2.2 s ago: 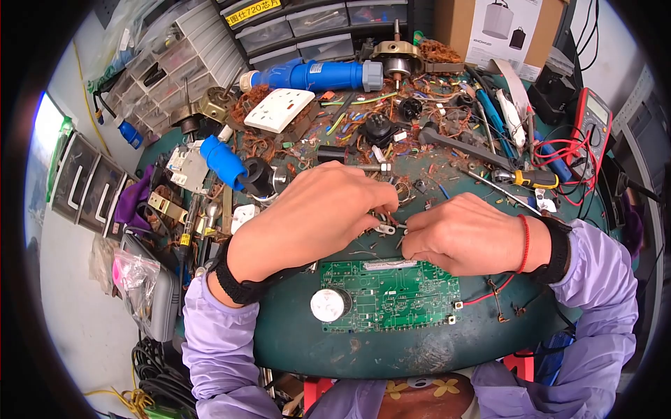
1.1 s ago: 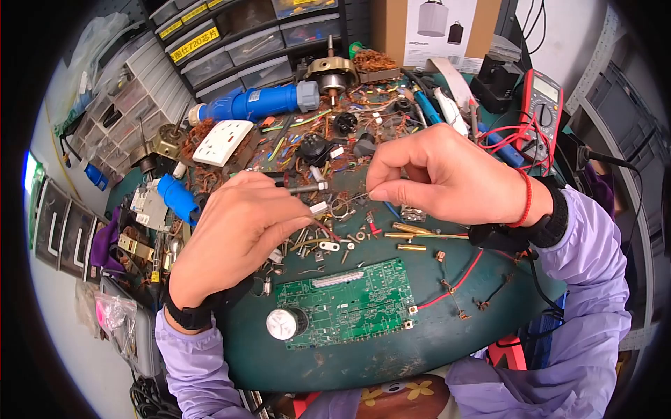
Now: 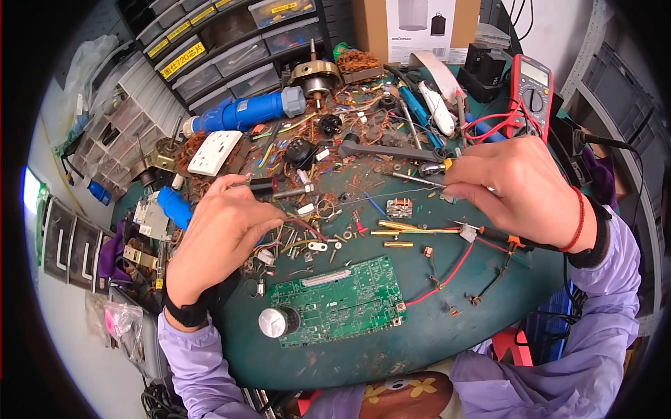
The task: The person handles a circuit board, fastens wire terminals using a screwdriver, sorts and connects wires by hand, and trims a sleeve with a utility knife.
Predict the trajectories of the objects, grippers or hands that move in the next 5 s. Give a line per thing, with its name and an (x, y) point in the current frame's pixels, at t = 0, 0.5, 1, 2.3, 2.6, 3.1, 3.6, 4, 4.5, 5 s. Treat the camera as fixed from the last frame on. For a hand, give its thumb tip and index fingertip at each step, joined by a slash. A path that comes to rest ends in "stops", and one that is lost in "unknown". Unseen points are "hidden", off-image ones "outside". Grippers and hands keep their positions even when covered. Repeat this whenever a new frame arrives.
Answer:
green circuit board with capacitor: (335, 302) (335, 302) (335, 302) (335, 302) (333, 303) (322, 284) (318, 271) (319, 263) stops
thin silver solder wire: (361, 190) (396, 210) (431, 231) (274, 292) (275, 305) (279, 293) (275, 276) (275, 270) (271, 260) (272, 256)
left hand: (274, 225)/(281, 219) (286, 242)/(291, 229) (397, 254)/(399, 231) (252, 312)/(252, 303) (250, 321)/(248, 311) (252, 317)/(254, 307) (246, 302)/(248, 293) (242, 293)/(246, 283) (241, 281)/(244, 268) (244, 278)/(246, 264)
right hand: (461, 191)/(468, 186) (489, 200)/(494, 193) (462, 231)/(465, 223) (397, 326)/(381, 293) (402, 323)/(348, 274) (384, 307)/(358, 252) (364, 271)/(383, 264) (365, 261)/(387, 252) (389, 255)/(375, 235) (389, 248)/(376, 229)

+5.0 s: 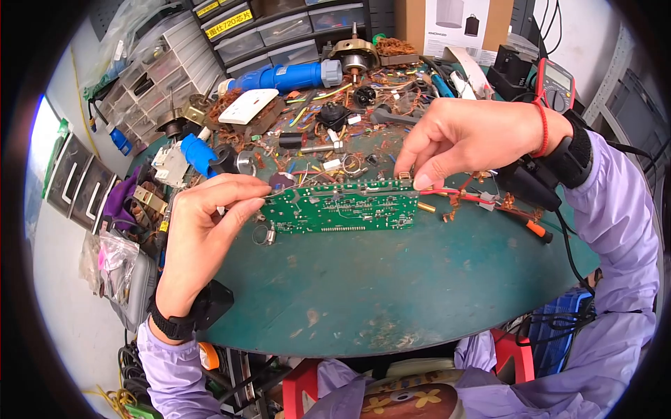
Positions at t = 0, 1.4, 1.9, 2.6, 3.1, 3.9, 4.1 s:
right hand: (417, 189)/(403, 177) (417, 191)/(402, 180) (416, 186)/(404, 178) (417, 188)/(404, 180) (416, 188)/(406, 182) (465, 212)/(435, 184) (472, 214)/(448, 193)

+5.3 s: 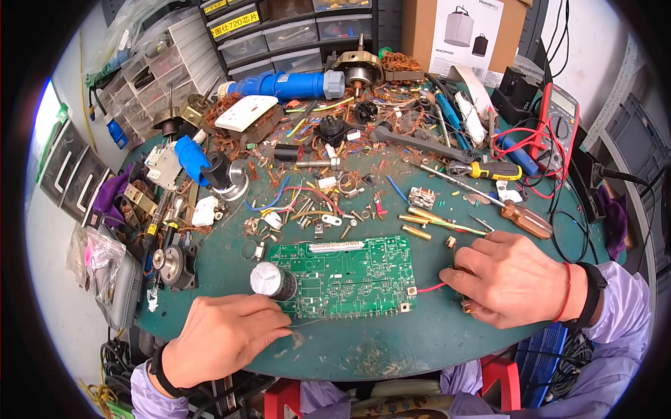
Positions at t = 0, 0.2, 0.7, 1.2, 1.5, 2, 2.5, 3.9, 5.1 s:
thin silver solder wire: (308, 323) (307, 323) (289, 199) (312, 203) hidden hidden hidden hidden hidden
loose brass pin: (416, 233) (416, 233) (416, 233) (416, 233) (416, 233) (417, 228) (422, 232) (489, 207) (479, 214)
left hand: (282, 334)/(282, 324) (278, 334)/(279, 323) (257, 205)/(259, 199) (278, 202)/(283, 199) (274, 112)/(279, 107) (317, 150)/(321, 141) (347, 209)/(352, 187) (334, 298)/(340, 211) (348, 263)/(345, 219)
right hand: (476, 301)/(461, 277) (475, 317)/(455, 276) (493, 311)/(471, 268) (517, 275)/(503, 239) (513, 255)/(499, 228) (453, 230)/(456, 225) (449, 231)/(453, 224) (513, 219)/(517, 216) (505, 219)/(505, 216)

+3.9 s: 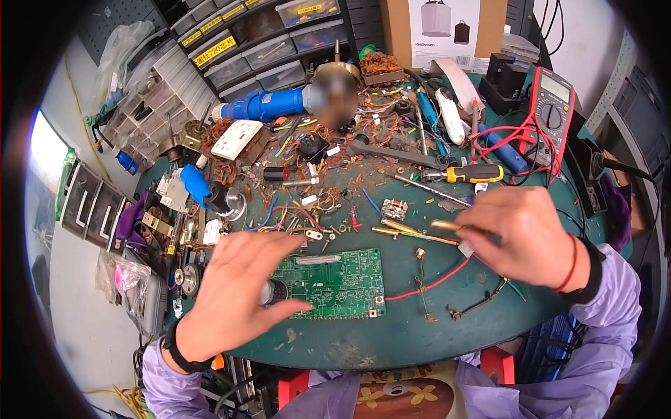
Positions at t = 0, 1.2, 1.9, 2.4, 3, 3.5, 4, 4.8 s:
green circuit board with capacitor: (325, 285) (325, 285) (325, 285) (325, 285) (325, 298) (311, 301) (315, 308) (323, 305)
loose brass pin: (446, 225) (446, 223) (445, 224) (442, 228) (436, 237) stops
wire harness with white connector and brass terminals: (465, 248) (465, 248) (464, 252) (464, 253) (463, 252) (449, 267) (448, 248) (448, 243)
large screwdriver with amber handle: (456, 200) (456, 200) (456, 200) (456, 200) (456, 200) (456, 200) (456, 200) (487, 214)
left hand: (304, 307)/(299, 242) (311, 282)/(310, 244) (365, 250)/(369, 240) (327, 283)/(327, 256) (269, 326)/(269, 289) (254, 332)/(258, 299) (266, 344)/(260, 304) (378, 226)/(389, 215)
right hand: (470, 238)/(474, 234) (473, 231)/(474, 227) (470, 231)/(482, 229) (464, 235)/(472, 232) (474, 268)/(474, 244) (463, 275)/(460, 259) (467, 248)/(465, 241) (526, 245)/(522, 221)

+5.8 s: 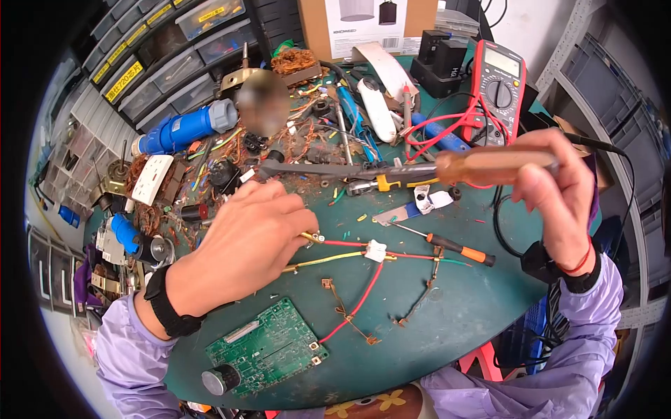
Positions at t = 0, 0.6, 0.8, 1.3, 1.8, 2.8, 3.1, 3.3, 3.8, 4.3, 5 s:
wire harness with white connector and brass terminals: (375, 250) (404, 294) (401, 293) (398, 291) (401, 290) (399, 291) (399, 291) (399, 292) (399, 292) (391, 298) (393, 298)
large screwdriver with amber handle: (446, 168) (506, 175) (466, 188) (493, 179) (475, 202) (421, 200) (387, 238) (363, 229) (394, 196) (341, 217) (341, 161)
left hand: (296, 243)/(305, 233) (328, 304)/(332, 291) (327, 295)/(331, 283) (329, 285)/(330, 276) (333, 284)/(330, 276) (333, 288)/(330, 279) (334, 287)/(330, 279) (332, 286)/(327, 281) (333, 285)/(335, 276) (348, 287)/(332, 277) (350, 280)/(331, 267)
right hand: (524, 169)/(513, 152) (594, 98)/(557, 99) (528, 89)/(518, 90) (540, 136)/(501, 89) (530, 154)/(506, 84) (475, 172)/(458, 29) (332, 256)/outside (194, 225)/outside (508, 111)/outside (241, 236)/(265, 3) (336, 265)/(360, 246)

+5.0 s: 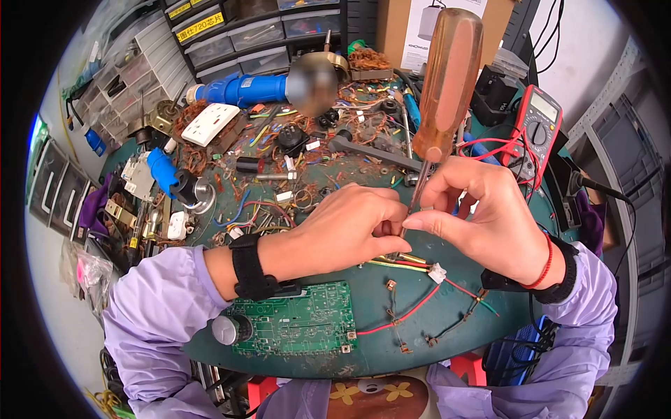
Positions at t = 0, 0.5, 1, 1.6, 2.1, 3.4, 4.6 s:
large screwdriver with amber handle: (432, 145) (455, 164) (459, 189) (472, 180) (461, 176) (458, 175) (460, 169)
left hand: (403, 250)/(389, 236) (409, 260)/(404, 243) (407, 254)/(401, 241) (411, 256)/(404, 241) (368, 261)/(368, 248) (361, 258)/(362, 253) (361, 257)/(364, 254)
right hand: (414, 223)/(434, 212) (426, 220)/(435, 219) (429, 233)/(437, 226) (424, 228)/(435, 215) (419, 225)/(435, 215) (426, 225)/(427, 202) (428, 217)/(421, 192)

